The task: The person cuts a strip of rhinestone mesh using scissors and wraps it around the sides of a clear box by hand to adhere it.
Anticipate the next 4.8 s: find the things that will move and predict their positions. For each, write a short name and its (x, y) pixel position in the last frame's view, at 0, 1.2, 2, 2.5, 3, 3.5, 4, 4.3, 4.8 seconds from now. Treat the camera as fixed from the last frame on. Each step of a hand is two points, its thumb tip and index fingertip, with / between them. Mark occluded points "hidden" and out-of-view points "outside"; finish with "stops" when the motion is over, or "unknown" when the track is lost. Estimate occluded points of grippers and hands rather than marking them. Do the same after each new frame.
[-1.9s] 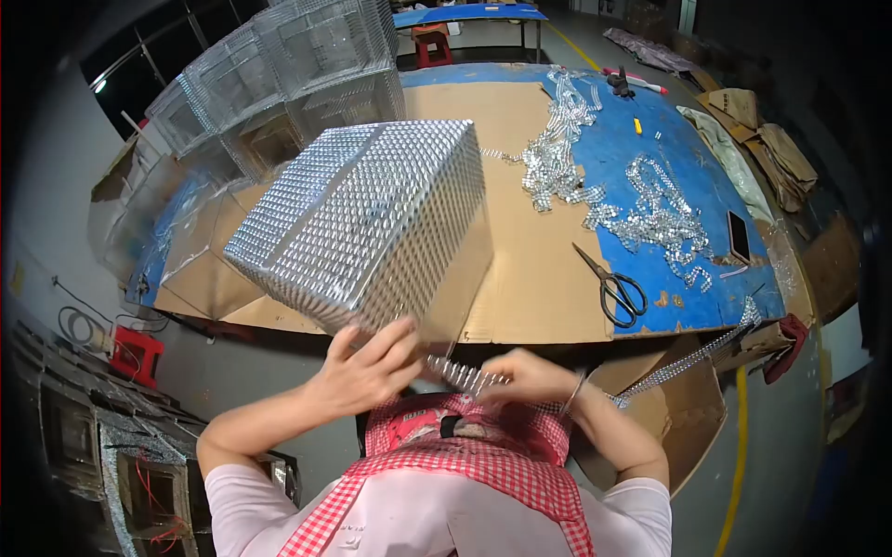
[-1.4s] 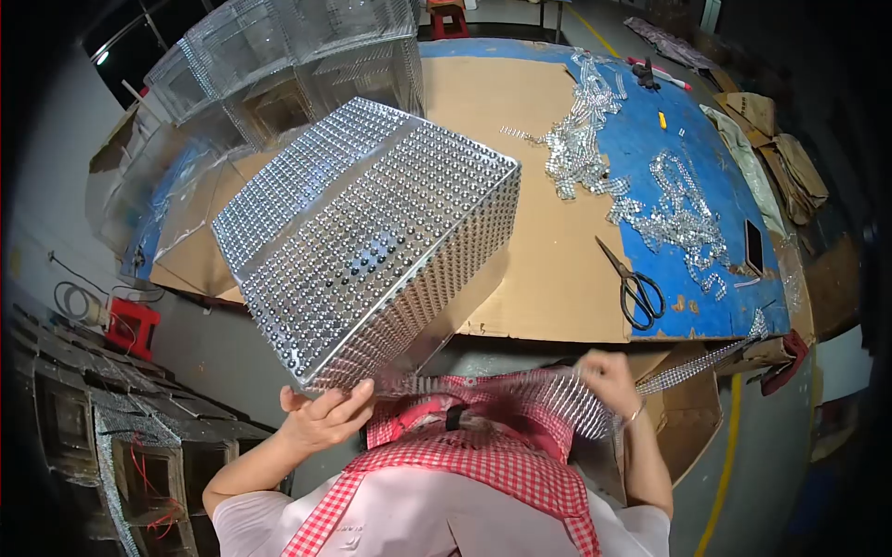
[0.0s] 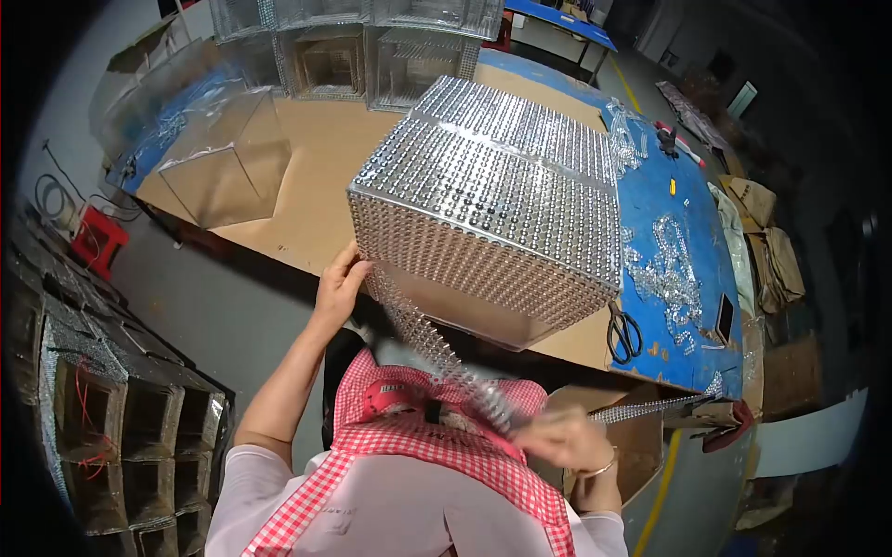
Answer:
long rhinestone mesh strip: (477, 387) (504, 386) (563, 389) (557, 385) (543, 391) (521, 388) (532, 390) (524, 395) (520, 395)
left hand: (365, 263)/(367, 236) (369, 273)/(367, 259) (367, 272)/(365, 257) (368, 272)/(366, 259) (371, 267)/(368, 251) (384, 250)/(346, 227) (465, 334)/(461, 300) (416, 316)/(400, 279) (410, 304)/(394, 266)
right hand: (528, 429)/(528, 426) (547, 397)/(552, 402) (571, 342)/(571, 342) (570, 337)/(571, 337) (569, 335)/(571, 334) (557, 330)/(561, 331) stops

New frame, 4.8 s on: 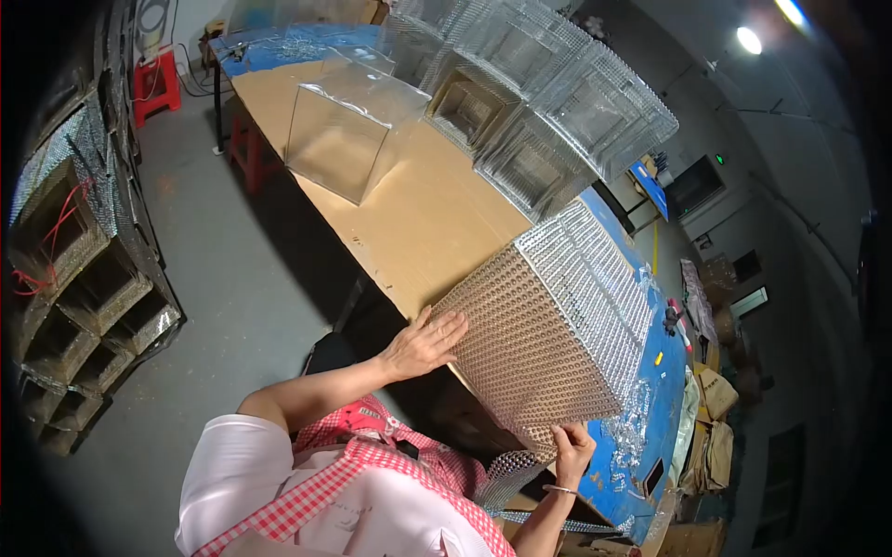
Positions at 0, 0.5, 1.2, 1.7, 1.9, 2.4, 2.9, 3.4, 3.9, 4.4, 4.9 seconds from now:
rhinestone-covered clear box: (546, 323) (546, 323) (546, 323) (546, 323) (546, 323) (561, 316) (566, 321) (530, 319) (536, 318) (548, 321) (547, 317)
long rhinestone mesh strip: (513, 466) (517, 465) (521, 465) (542, 473) (547, 476) (551, 478) (538, 483) (553, 493) (566, 435) (549, 461) (531, 453)
left hand: (455, 358)/(467, 323) (443, 359)/(453, 317) (455, 423)/(472, 403) (522, 433)/(552, 430) (529, 428)/(559, 427) (547, 430)/(571, 428) (552, 434)/(553, 431) (444, 416)/(459, 415) (456, 422)/(467, 407) (454, 329)/(464, 300) (447, 327)/(455, 304)
right hand: (555, 428)/(556, 429) (555, 428)/(557, 430) (551, 426)/(556, 431) (552, 430)/(556, 433) (556, 433)/(561, 435) (563, 430)/(565, 432) (527, 457)/(525, 458) (550, 491)/(547, 496) (571, 383)/(581, 368) (561, 429)/(575, 419) (539, 452)/(548, 447)

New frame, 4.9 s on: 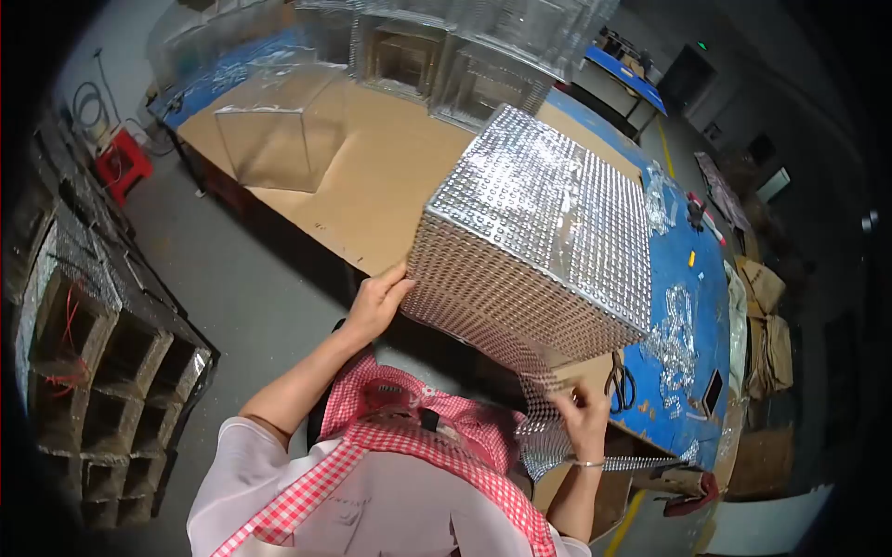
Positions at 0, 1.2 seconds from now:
long rhinestone mesh strip: (538, 404) (569, 422)
right hand: (551, 400)/(562, 391) (583, 373)/(587, 373)

